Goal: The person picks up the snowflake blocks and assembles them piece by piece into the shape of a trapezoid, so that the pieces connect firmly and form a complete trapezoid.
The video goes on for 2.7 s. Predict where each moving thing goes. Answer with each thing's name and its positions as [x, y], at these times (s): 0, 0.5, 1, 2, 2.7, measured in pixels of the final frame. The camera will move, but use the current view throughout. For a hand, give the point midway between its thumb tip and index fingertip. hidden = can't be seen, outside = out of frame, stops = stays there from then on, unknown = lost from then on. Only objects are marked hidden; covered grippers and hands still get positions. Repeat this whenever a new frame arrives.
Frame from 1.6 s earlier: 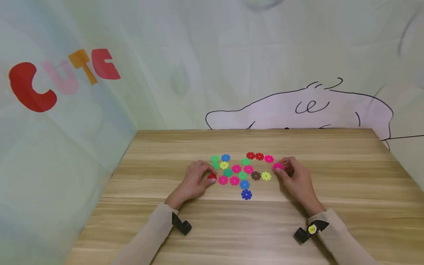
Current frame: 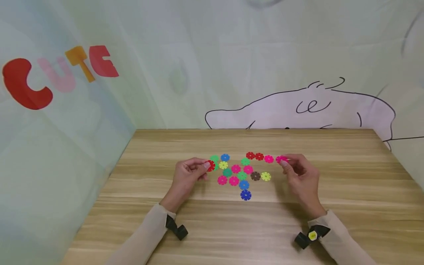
red snowflake block: [210, 166] [211, 160] [219, 144] [223, 127] [244, 135]
pink snowflake block: [282, 160] [281, 153] [278, 139] [266, 131] [266, 131]
left hand: [202, 163] [203, 157] [210, 143] [213, 128] [235, 134]
right hand: [273, 158] [272, 150] [271, 134] [260, 125] [258, 124]

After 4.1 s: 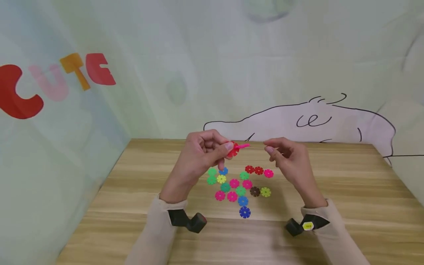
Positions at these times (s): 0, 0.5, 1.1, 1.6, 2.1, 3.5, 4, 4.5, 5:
red snowflake block: [233, 149] [235, 149] [237, 151] [238, 151] [237, 151] [241, 155] [243, 157] [244, 158] [239, 158]
pink snowflake block: [242, 146] [244, 145] [247, 148] [248, 149] [247, 148] [251, 153] [253, 156] [253, 157] [247, 157]
pink snowflake block: [268, 173] [268, 173] [270, 173] [268, 161] [264, 156] [266, 153] [268, 155] [268, 157] [261, 158]
left hand: [224, 148] [226, 147] [227, 149] [229, 149] [227, 149] [232, 153] [234, 156] [236, 157] [233, 154]
right hand: [256, 147] [261, 163] [258, 173] [255, 160] [253, 154] [255, 150] [256, 151] [255, 151] [249, 153]

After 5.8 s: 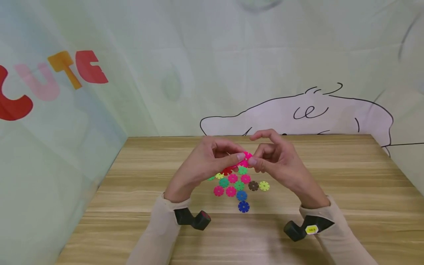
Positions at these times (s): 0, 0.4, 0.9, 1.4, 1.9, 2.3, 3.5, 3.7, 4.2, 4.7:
red snowflake block: [257, 165] [257, 165] [257, 165] [257, 165] [256, 164] [256, 167] [258, 160] [258, 154] [256, 151] [258, 145]
right hand: [242, 150] [249, 141] [251, 145] [250, 154] [247, 162] [247, 163] [245, 160] [246, 155] [246, 148] [249, 143]

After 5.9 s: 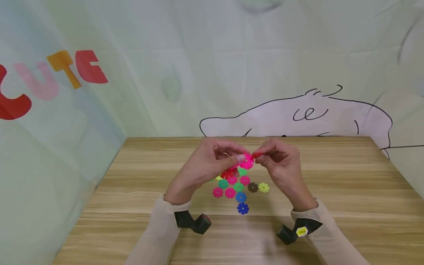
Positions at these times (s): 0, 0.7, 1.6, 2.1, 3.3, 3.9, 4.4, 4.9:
red snowflake block: [227, 174] [229, 177] [221, 174] [220, 178] [219, 177] hidden hidden hidden
pink snowflake block: [246, 161] [247, 164] [239, 162] [238, 167] [237, 168] [237, 167] [237, 167] [236, 164]
right hand: [245, 154] [246, 157] [244, 153] [243, 154] [256, 173] [255, 183] [255, 184] [257, 181]

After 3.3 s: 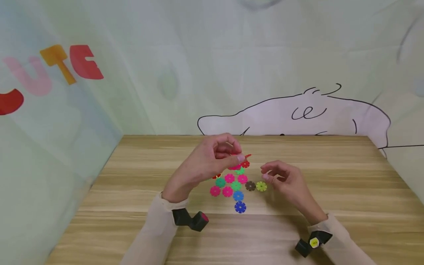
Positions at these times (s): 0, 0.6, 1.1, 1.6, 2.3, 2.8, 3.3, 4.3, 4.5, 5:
pink snowflake block: [235, 166] [234, 165] [235, 166] [234, 162] [232, 161] [230, 161] [230, 161] [230, 158] [228, 157] [231, 171]
yellow snowflake block: [261, 186] [261, 186] [263, 187] [265, 182] [263, 173] [261, 162] [259, 156] [255, 153] [254, 153] [251, 152]
right hand: [254, 172] [252, 182] [253, 183] [255, 180] [251, 172] [250, 160] [248, 153] [240, 151] [240, 151] [244, 149]

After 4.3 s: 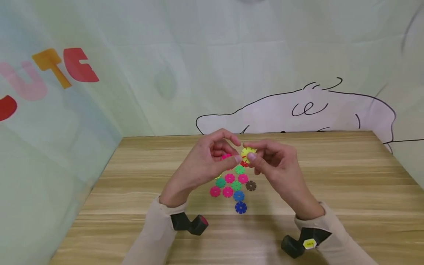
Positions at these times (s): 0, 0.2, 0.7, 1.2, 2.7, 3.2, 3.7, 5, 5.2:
red snowflake block: hidden hidden [210, 182] [210, 185] [214, 215] [215, 216] [215, 215] [209, 211] [210, 211]
pink snowflake block: hidden hidden [221, 176] [220, 177] [220, 207] [220, 208] [220, 208] [213, 203] [214, 203]
pink snowflake block: [227, 158] [225, 158] [229, 172] [228, 172] [225, 202] [226, 202] [226, 202] [218, 196] [219, 197]
yellow snowflake block: [249, 155] [247, 154] [245, 153] [243, 153] [235, 186] [236, 187] [236, 187] [225, 180] [226, 180]
brown snowflake block: [250, 185] [250, 185] [250, 185] [250, 185] [250, 185] [249, 183] [246, 183] [234, 177] [234, 177]
left hand: [232, 153] [231, 152] [235, 153] [234, 154] [225, 184] [226, 186] [225, 185] [216, 178] [216, 178]
right hand: [238, 151] [237, 152] [242, 149] [246, 144] [241, 182] [241, 177] [238, 180] [238, 174] [234, 176]

